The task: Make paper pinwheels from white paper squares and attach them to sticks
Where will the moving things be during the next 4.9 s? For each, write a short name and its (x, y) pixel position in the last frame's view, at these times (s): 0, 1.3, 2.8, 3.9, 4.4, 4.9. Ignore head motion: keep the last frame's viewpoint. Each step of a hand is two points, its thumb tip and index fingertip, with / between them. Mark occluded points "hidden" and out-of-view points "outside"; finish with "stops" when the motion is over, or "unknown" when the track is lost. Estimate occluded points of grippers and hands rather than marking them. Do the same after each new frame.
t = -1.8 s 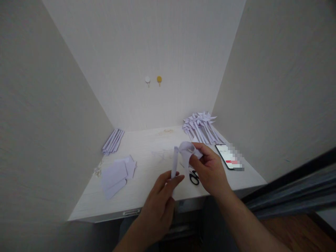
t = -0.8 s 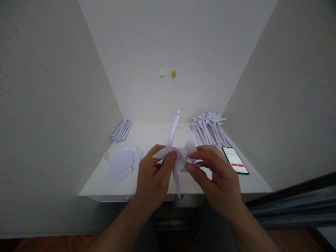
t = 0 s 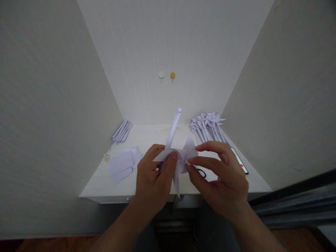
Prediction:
white paper pinwheel head: (180, 160) (194, 159) (209, 160) (193, 150) (186, 151) (189, 152)
rolled white paper stick: (170, 140) (169, 146) (174, 158) (183, 179) (187, 194) (183, 182)
left hand: (175, 152)/(178, 160) (171, 157)/(182, 153) (172, 167)/(171, 148) (188, 171)/(186, 167) (192, 171)/(189, 171) (188, 173)/(187, 169)
right hand: (192, 163)/(189, 163) (198, 158)/(202, 159) (211, 152)/(209, 156) (196, 153)/(198, 153) (190, 154)/(191, 151) (192, 156)/(193, 156)

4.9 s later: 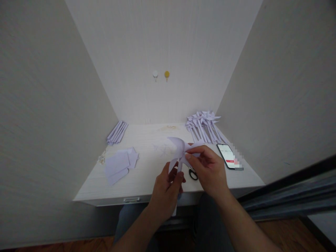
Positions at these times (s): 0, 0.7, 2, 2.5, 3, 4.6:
white paper pinwheel head: (183, 150) (191, 151) (205, 111) (205, 115) (211, 114) hidden
rolled white paper stick: (178, 181) (185, 172) (206, 123) hidden hidden hidden
left hand: (183, 171)/(182, 168) (190, 168)/(191, 163) (208, 131)/(205, 129) unknown
right hand: (186, 154)/(187, 154) (194, 153)/(199, 155) (207, 109)/(209, 107) (207, 110)/(208, 107) (213, 113)/(212, 111) (226, 164)/(231, 159)

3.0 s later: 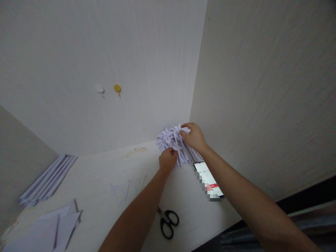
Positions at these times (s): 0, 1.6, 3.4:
right hand: (181, 131)/(180, 128) (205, 196)/(211, 185) (206, 196)/(211, 187)

